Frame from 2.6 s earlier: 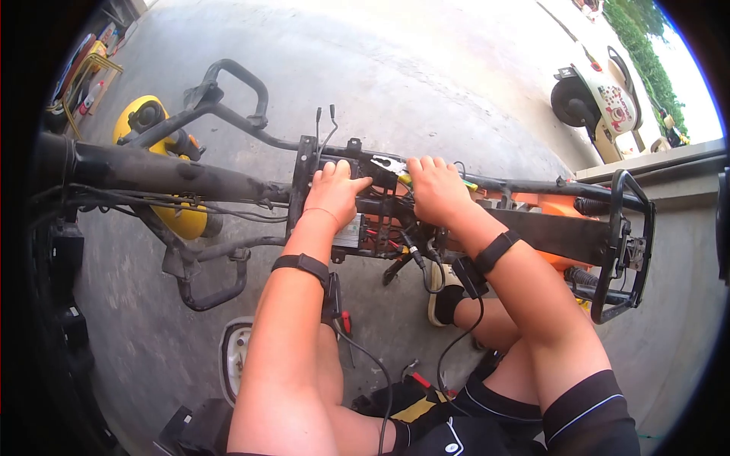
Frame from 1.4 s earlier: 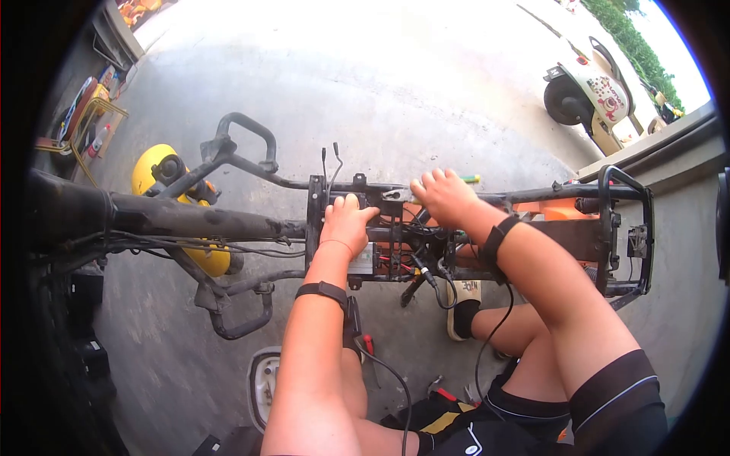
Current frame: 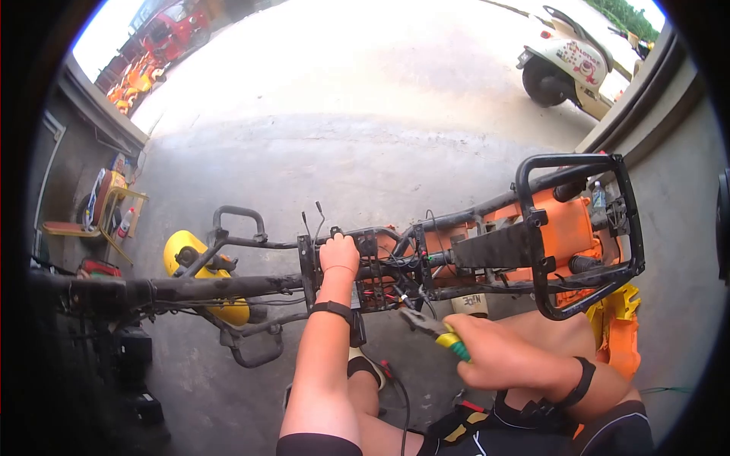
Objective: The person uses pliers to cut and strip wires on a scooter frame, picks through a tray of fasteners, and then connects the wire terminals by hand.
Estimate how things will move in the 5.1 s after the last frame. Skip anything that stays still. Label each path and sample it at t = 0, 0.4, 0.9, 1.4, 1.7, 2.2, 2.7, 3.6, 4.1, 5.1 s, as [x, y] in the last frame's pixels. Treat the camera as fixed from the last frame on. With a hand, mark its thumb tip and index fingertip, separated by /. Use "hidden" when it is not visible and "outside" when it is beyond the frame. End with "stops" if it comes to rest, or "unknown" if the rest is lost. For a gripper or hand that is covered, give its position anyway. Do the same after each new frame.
pliers with yellow-green handles: [451, 340] [432, 341] [436, 342] [427, 338] [418, 339] [409, 343] [414, 340] [422, 335] stops
left hand: [352, 249]/[346, 246] [352, 263]/[347, 244] stops
right hand: [468, 356]/[456, 323] [454, 355]/[449, 330] [460, 355]/[452, 334] [449, 350]/[444, 331] [443, 351]/[436, 334] [434, 353]/[426, 334] [433, 352]/[429, 330] [449, 345]/[432, 317] [451, 344]/[439, 321] [444, 346]/[426, 316]

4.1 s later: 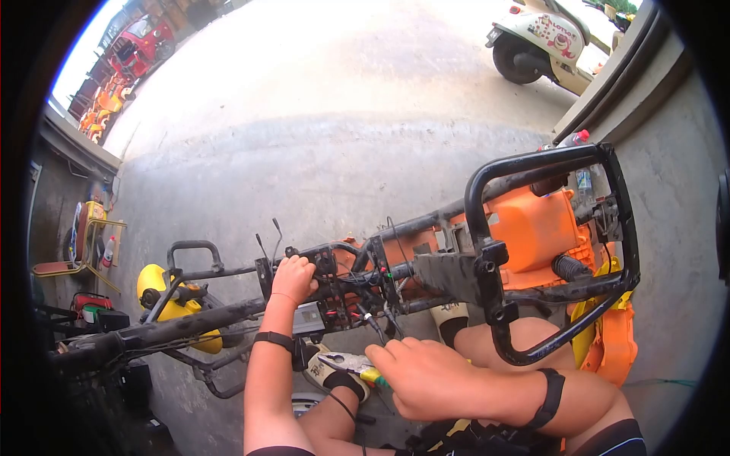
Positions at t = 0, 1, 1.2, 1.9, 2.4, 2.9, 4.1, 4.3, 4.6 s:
pliers with yellow-green handles: [371, 374] [372, 367] [365, 370] [366, 371] [369, 372] [371, 373] [355, 396] stops

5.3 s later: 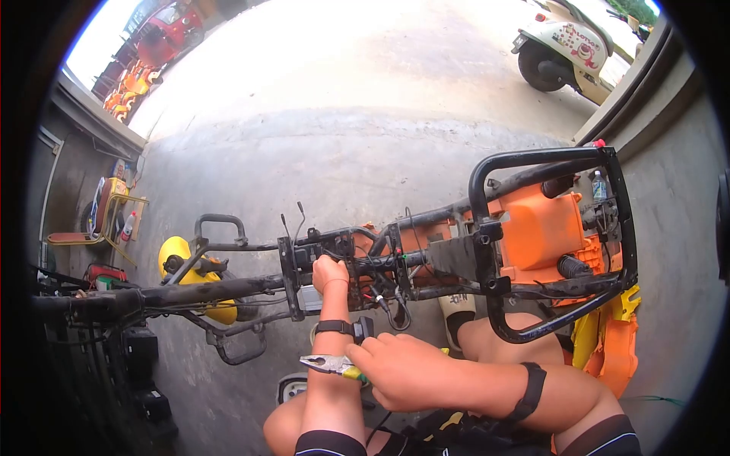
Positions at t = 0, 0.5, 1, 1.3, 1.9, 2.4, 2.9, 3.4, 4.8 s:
pliers with yellow-green handles: [352, 369] [361, 359] [357, 367] [365, 363] [368, 365] [369, 363] [370, 363] [369, 364] [364, 352]
right hand: [381, 380]/[356, 347] [390, 370]/[366, 338] [386, 377]/[363, 348] [392, 375]/[369, 344] [395, 376]/[377, 348] [396, 374]/[379, 347] [397, 374]/[385, 354] [398, 374]/[380, 350] [388, 364]/[374, 341]

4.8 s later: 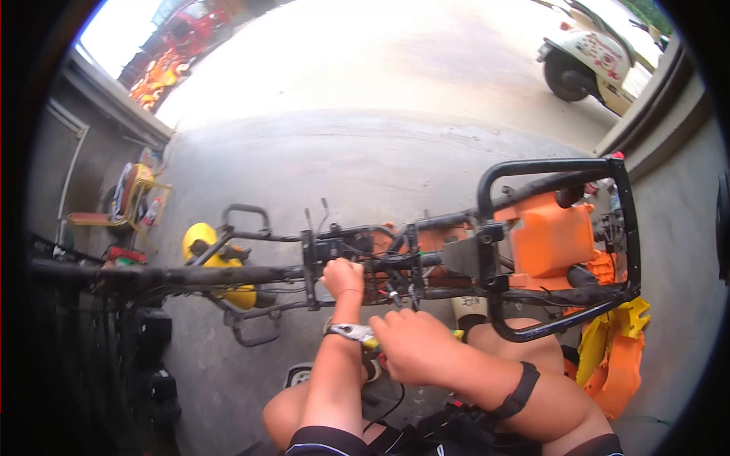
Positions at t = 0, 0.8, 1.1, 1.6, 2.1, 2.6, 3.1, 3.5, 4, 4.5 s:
pliers with yellow-green handles: [372, 340] [392, 375] [445, 400] [381, 443] [382, 362] [365, 340] [369, 349] [349, 339] [335, 317] [356, 332]
thin metal screwdriver bit: hidden [299, 377] [259, 428] hidden [317, 351] [326, 323] [326, 340] [301, 345] [302, 340] [304, 334]
left hand: [353, 265]/[349, 267] [285, 381]/[296, 385] [283, 400]/[298, 401] unknown
right hand: [393, 353]/[382, 330] [404, 395]/[397, 364] [449, 422]/[447, 389] [365, 450]/[370, 432] [356, 354]/[349, 350] [334, 335]/[339, 324] [322, 358]/[322, 339] [314, 350]/[320, 340] [313, 302]/[312, 296] [315, 335]/[320, 333]

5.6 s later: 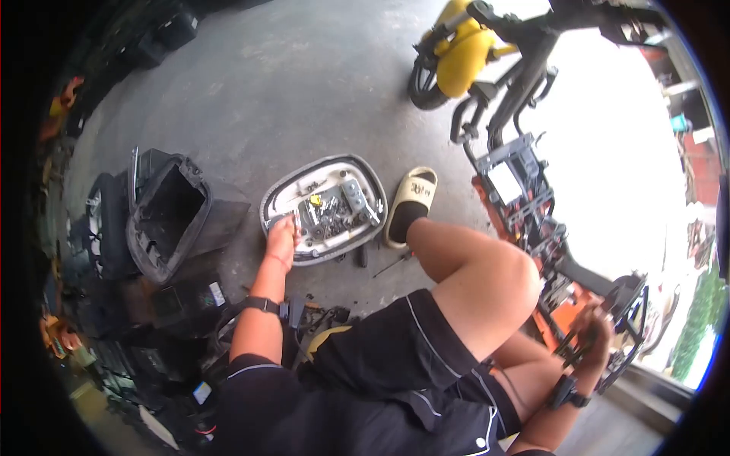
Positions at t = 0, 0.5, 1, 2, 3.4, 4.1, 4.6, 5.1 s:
pliers with yellow-green handles: hidden hidden hidden [616, 298] [557, 181] [558, 187] stops
left hand: [291, 219]/[300, 215] [306, 191]/[312, 193] [323, 188]/[320, 187] [644, 253]/[658, 255] [582, 109]/[569, 106] [576, 104]/[567, 102] [577, 106]/[567, 104] [587, 126]/[576, 125]
right hand: [594, 312]/[590, 306] [501, 304]/[499, 296] [438, 184]/[440, 163] [611, 292]/[604, 285] [557, 189]/[557, 187] [551, 186]/[549, 185] [550, 186]/[547, 185] [543, 179]/[544, 185]

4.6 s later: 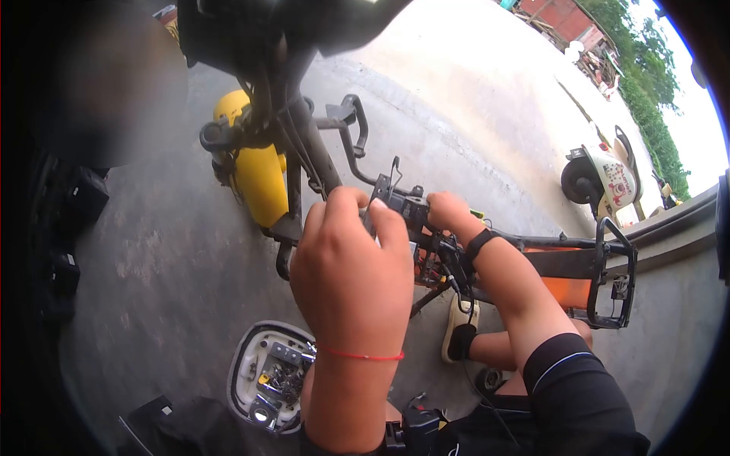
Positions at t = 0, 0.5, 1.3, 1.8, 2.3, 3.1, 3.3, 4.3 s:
pliers with yellow-green handles: [447, 210] [446, 211] [445, 212] [443, 214] [485, 254] [547, 284] [526, 288] [518, 305]
left hand: [373, 208]/[360, 211] [409, 206]/[395, 214] [428, 218]/[414, 222] [452, 219]/[433, 223] [474, 218]/[464, 221] [625, 343]/[626, 329] [640, 411]/[646, 399] [630, 430]/[627, 425]
right hand: [436, 213]/[433, 211] [425, 211]/[431, 213] [430, 212]/[431, 213] [429, 211]/[428, 212] [473, 224]/[471, 233] [536, 288]/[527, 291] [525, 287]/[514, 293] [517, 285]/[503, 288]

